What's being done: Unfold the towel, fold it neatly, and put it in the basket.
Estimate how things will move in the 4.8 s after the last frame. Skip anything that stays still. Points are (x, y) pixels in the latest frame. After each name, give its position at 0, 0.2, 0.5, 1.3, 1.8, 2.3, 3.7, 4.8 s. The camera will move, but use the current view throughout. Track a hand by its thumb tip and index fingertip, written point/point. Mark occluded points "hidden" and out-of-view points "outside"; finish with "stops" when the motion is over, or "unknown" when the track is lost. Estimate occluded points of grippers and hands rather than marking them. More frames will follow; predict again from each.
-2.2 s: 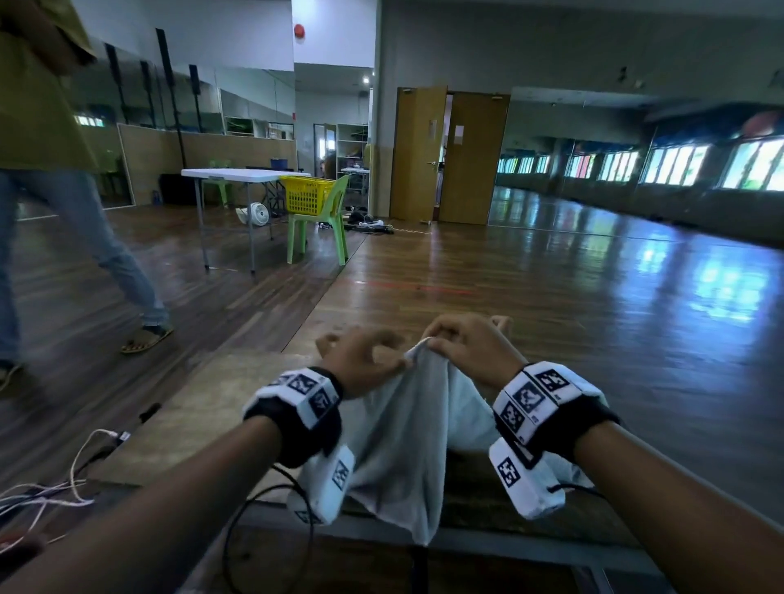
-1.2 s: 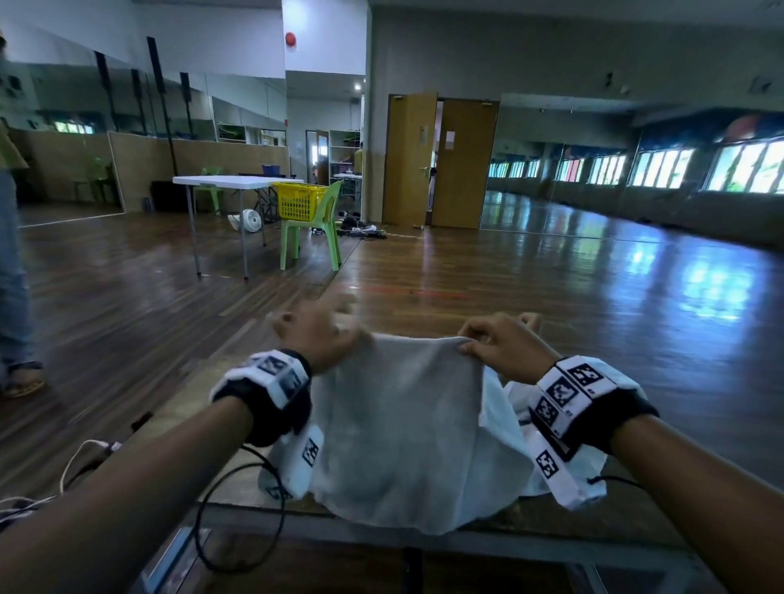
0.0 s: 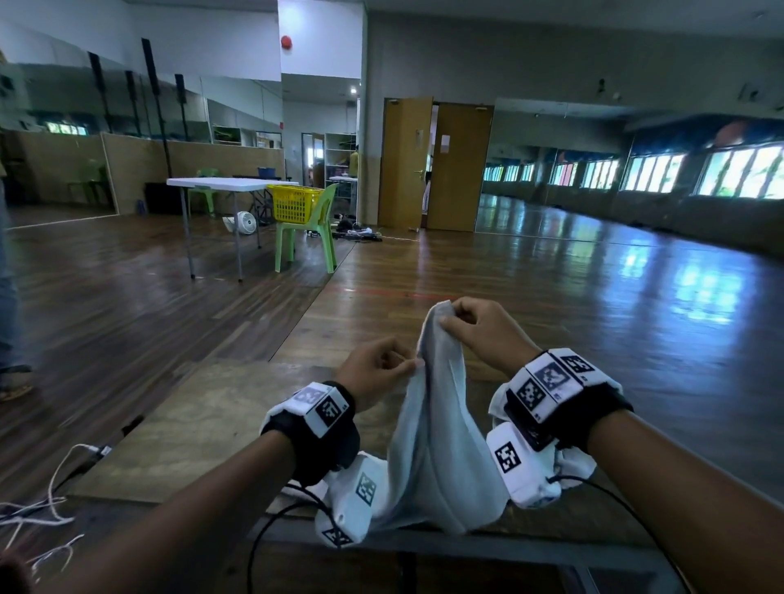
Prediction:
white towel with checkered stripe: (441, 447) (425, 442) (422, 444) (409, 447) (392, 392) (390, 290) (387, 385) (392, 454)
left hand: (419, 367)/(409, 368) (410, 351)/(404, 355) (409, 333)/(405, 347) (406, 321)/(403, 325) (343, 264)/(341, 270) (241, 43)/(234, 48) (309, 250)/(298, 254) (312, 458)/(312, 465)
right hand: (437, 317)/(436, 322) (438, 318)/(437, 326) (428, 352)/(434, 354) (418, 371)/(425, 367) (495, 367)/(499, 370) (554, 134)/(564, 128) (486, 269)/(486, 269) (471, 467)/(465, 467)

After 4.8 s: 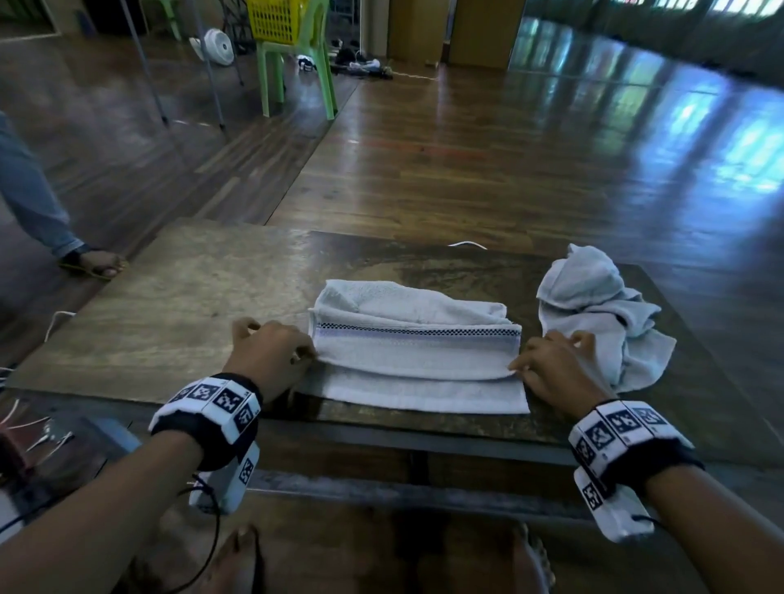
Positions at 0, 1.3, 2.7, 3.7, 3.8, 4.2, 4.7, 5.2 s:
white towel with checkered stripe: (414, 347) (410, 364) (420, 350) (413, 353) stops
left hand: (312, 350)/(312, 357) (280, 444)/(283, 428) (283, 225)/(278, 220) (303, 365)/(304, 365) (298, 358)/(296, 359) (286, 392)/(299, 381) (307, 396)/(307, 387) (383, 383)/(384, 380)
right hand: (515, 365)/(505, 364) (530, 459)/(528, 435) (589, 255)/(585, 247) (530, 393)/(523, 383) (538, 379)/(531, 368) (530, 417)/(519, 398) (525, 414)/(517, 396) (446, 385)/(443, 382)

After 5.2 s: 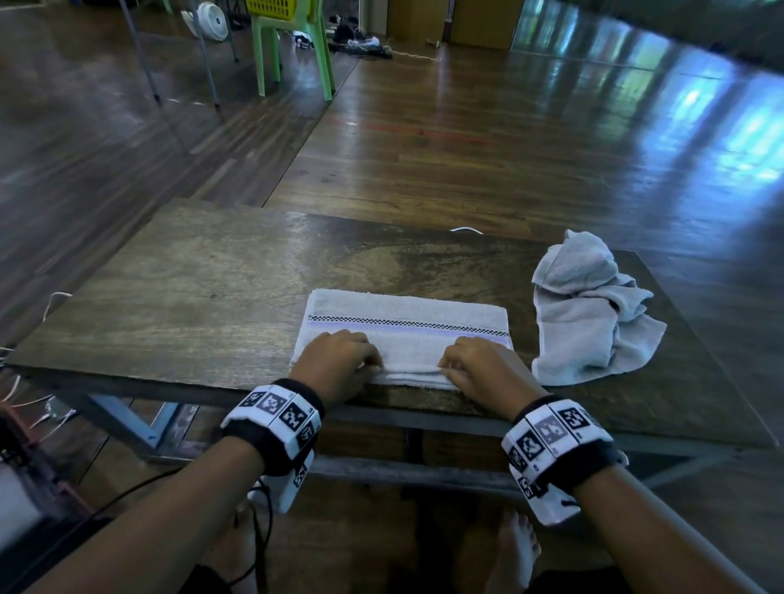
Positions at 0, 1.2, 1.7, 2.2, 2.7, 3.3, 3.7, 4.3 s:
white towel with checkered stripe: (405, 336) (407, 339) (419, 365) (405, 385) (376, 365) (343, 343) (364, 340) (401, 354)
left hand: (381, 363)/(382, 361) (289, 379)/(305, 366) (268, 322)/(279, 311) (305, 308)/(310, 297) (357, 358)/(348, 328) (415, 461)/(415, 414) (434, 419)/(431, 403) (389, 368)/(386, 368)
right hand: (442, 366)/(439, 363) (518, 393)/(503, 378) (568, 339)/(555, 341) (507, 333)/(499, 320) (434, 368)/(427, 347) (454, 338)/(453, 337) (469, 339)/(468, 334) (487, 328)/(480, 309)

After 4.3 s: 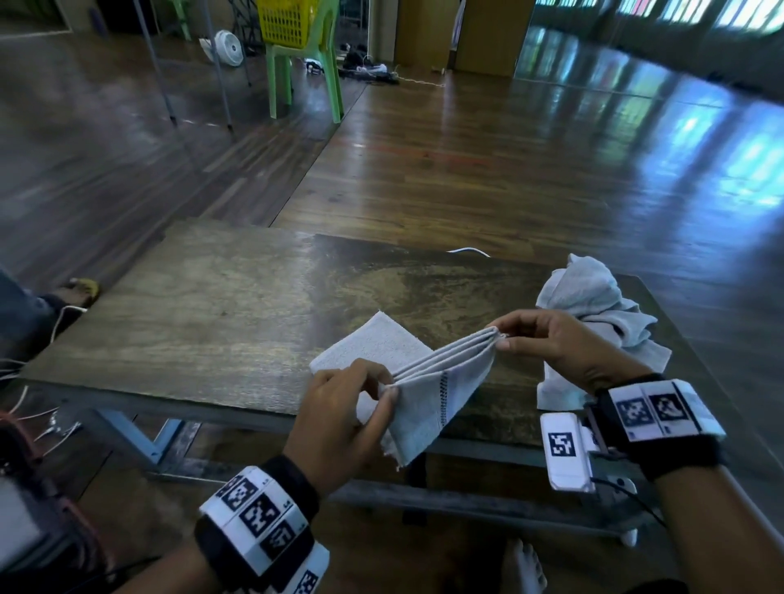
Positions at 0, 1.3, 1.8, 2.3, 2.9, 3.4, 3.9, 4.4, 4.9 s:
white towel with checkered stripe: (410, 377) (393, 388) (421, 412) (422, 411) (426, 409) (420, 404) stops
left hand: (399, 392)/(396, 392) (332, 348)/(325, 355) (369, 348)/(364, 351) (373, 355)/(371, 358) (391, 360)/(397, 344) (407, 381)/(390, 344) (366, 363)/(358, 342) (368, 385)/(355, 408) (372, 387)/(364, 401)
right hand: (495, 353)/(488, 334) (403, 329)/(398, 324) (451, 365)/(449, 356) (453, 358)/(453, 357) (447, 351)/(443, 351) (435, 382)/(443, 348) (461, 363)/(469, 342) (456, 384)/(472, 410) (460, 393)/(460, 398)

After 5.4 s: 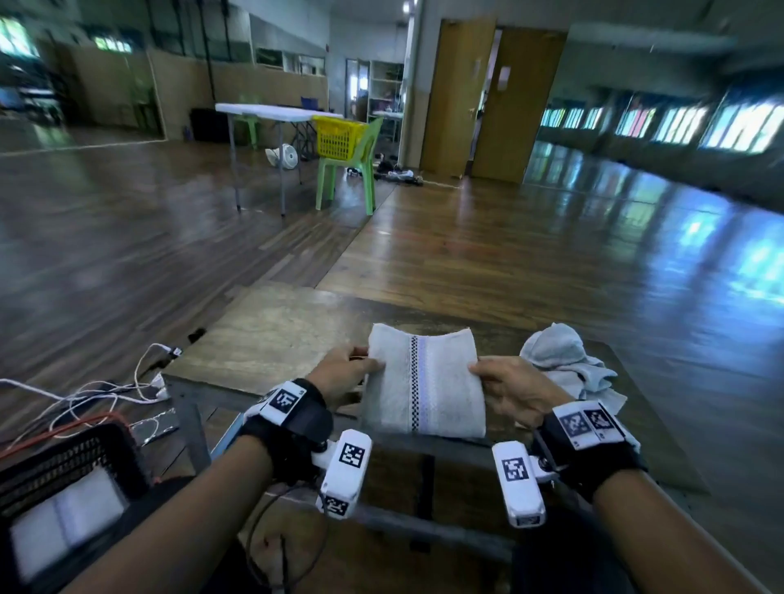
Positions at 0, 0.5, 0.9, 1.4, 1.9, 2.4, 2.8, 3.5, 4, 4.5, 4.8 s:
white towel with checkered stripe: (424, 382) (304, 348) (124, 425) (53, 548) (58, 502) (62, 509) (63, 510) (79, 505) (79, 505) hidden hidden
left hand: (383, 363)/(383, 356) (248, 339)/(252, 323) (37, 443)/(43, 416) outside (4, 522)/(14, 512) (12, 535)/(19, 530) (30, 516)/(9, 504) (45, 526)/(33, 529) (19, 418)/(11, 429) (194, 313)/(178, 311) (362, 315)/(344, 313)
right hand: (471, 372)/(461, 372) (354, 321)/(345, 322) (182, 378)/(174, 385) (92, 502)/(98, 501) (86, 472)/(88, 478) (93, 476)/(94, 477) (74, 487)/(74, 466) (77, 508)/(95, 498) (82, 408)/(104, 401) (266, 320)/(277, 310) (419, 332)/(429, 336)

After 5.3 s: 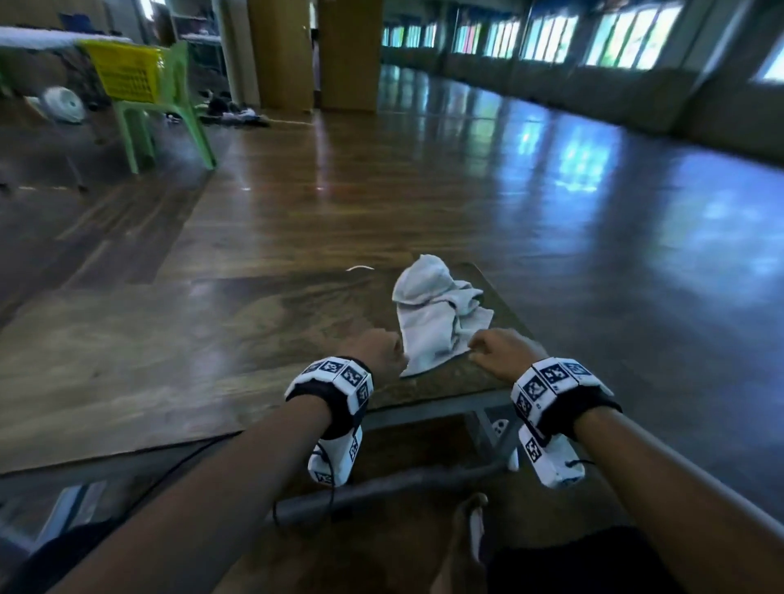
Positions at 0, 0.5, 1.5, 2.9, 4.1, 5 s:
second white towel with checkered stripe: (437, 314) (442, 303) (400, 335) (370, 301) (303, 342) (309, 309)
left hand: (405, 356)/(392, 353) (414, 376)/(409, 368) (335, 374)/(331, 375) (331, 185)/(329, 194) (284, 157)/(269, 167) (207, 236)/(181, 244)
right hand: (469, 352)/(468, 348) (444, 371)/(436, 358) (426, 374)/(422, 374) (371, 170)/(368, 179) (303, 142)/(307, 139) (417, 67)/(416, 60)

